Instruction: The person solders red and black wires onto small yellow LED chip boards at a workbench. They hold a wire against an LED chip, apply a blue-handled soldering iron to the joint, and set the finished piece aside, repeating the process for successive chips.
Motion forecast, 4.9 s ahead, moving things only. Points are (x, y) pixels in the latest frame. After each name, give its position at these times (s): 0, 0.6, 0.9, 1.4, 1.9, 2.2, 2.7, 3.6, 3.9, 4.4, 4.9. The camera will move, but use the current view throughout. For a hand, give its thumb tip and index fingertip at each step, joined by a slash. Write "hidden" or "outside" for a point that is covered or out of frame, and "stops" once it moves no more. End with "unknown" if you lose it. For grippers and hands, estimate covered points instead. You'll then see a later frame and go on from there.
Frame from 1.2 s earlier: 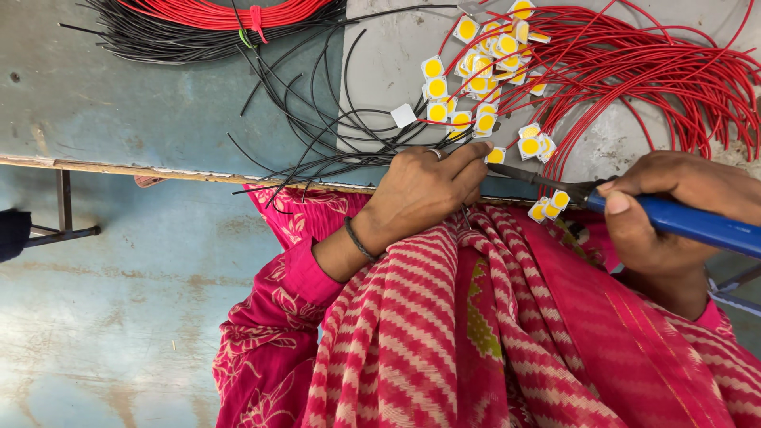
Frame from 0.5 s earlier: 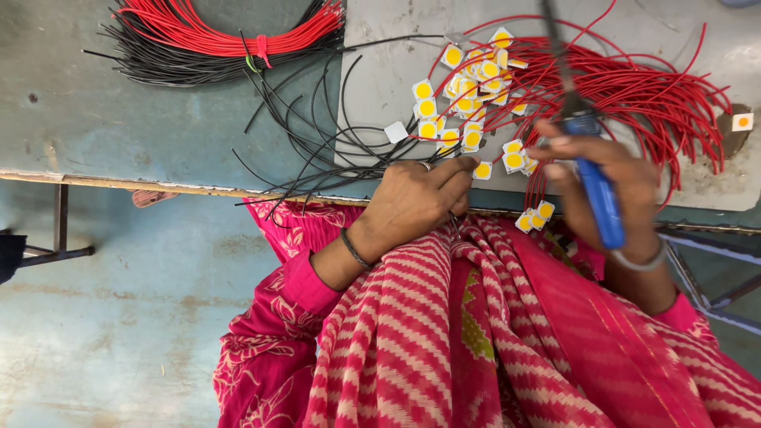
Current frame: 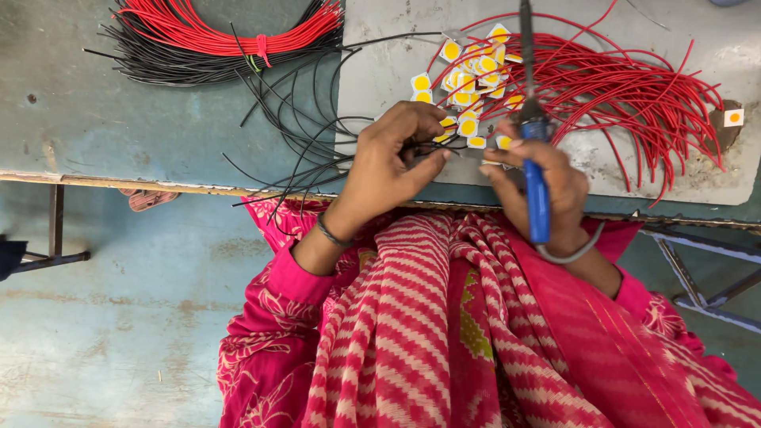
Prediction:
blue-handled soldering iron: (534, 137) (527, 151) (521, 160) (513, 160) (519, 158) (585, 166) (627, 220) (617, 227) (611, 220) (606, 217) (612, 216)
yellow LED chip with red lead: (491, 163) (484, 173) (476, 180) (471, 181) (474, 182) stops
left hand: (438, 156)/(430, 135) (449, 172)/(460, 152) (453, 201)/(450, 190) (449, 200)/(446, 193) (452, 209)/(451, 194) (454, 210)/(455, 190) (455, 206)/(453, 191) stops
right hand: (487, 168)/(519, 145) (491, 181)/(510, 162) (484, 189)/(504, 169) (477, 190)/(499, 171) (478, 193)/(503, 169) (566, 185)/(587, 155) (632, 210)/(634, 202) (583, 212)/(584, 206) (589, 210)/(594, 207) (575, 207)/(580, 199) (583, 203)/(589, 197)

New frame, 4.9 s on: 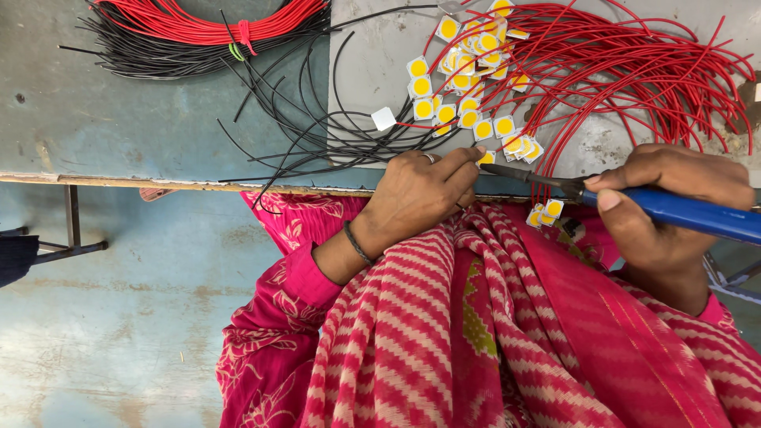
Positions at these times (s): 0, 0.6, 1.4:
blue-handled soldering iron: (630, 200) (644, 200) (569, 105)
yellow LED chip with red lead: (486, 158) (487, 158) (487, 104)
left hand: (465, 187)/(463, 172) (466, 187)/(464, 173) (450, 123)/(436, 113)
right hand: (599, 187)/(605, 179) (618, 186)/(623, 181) (528, 150)/(554, 113)

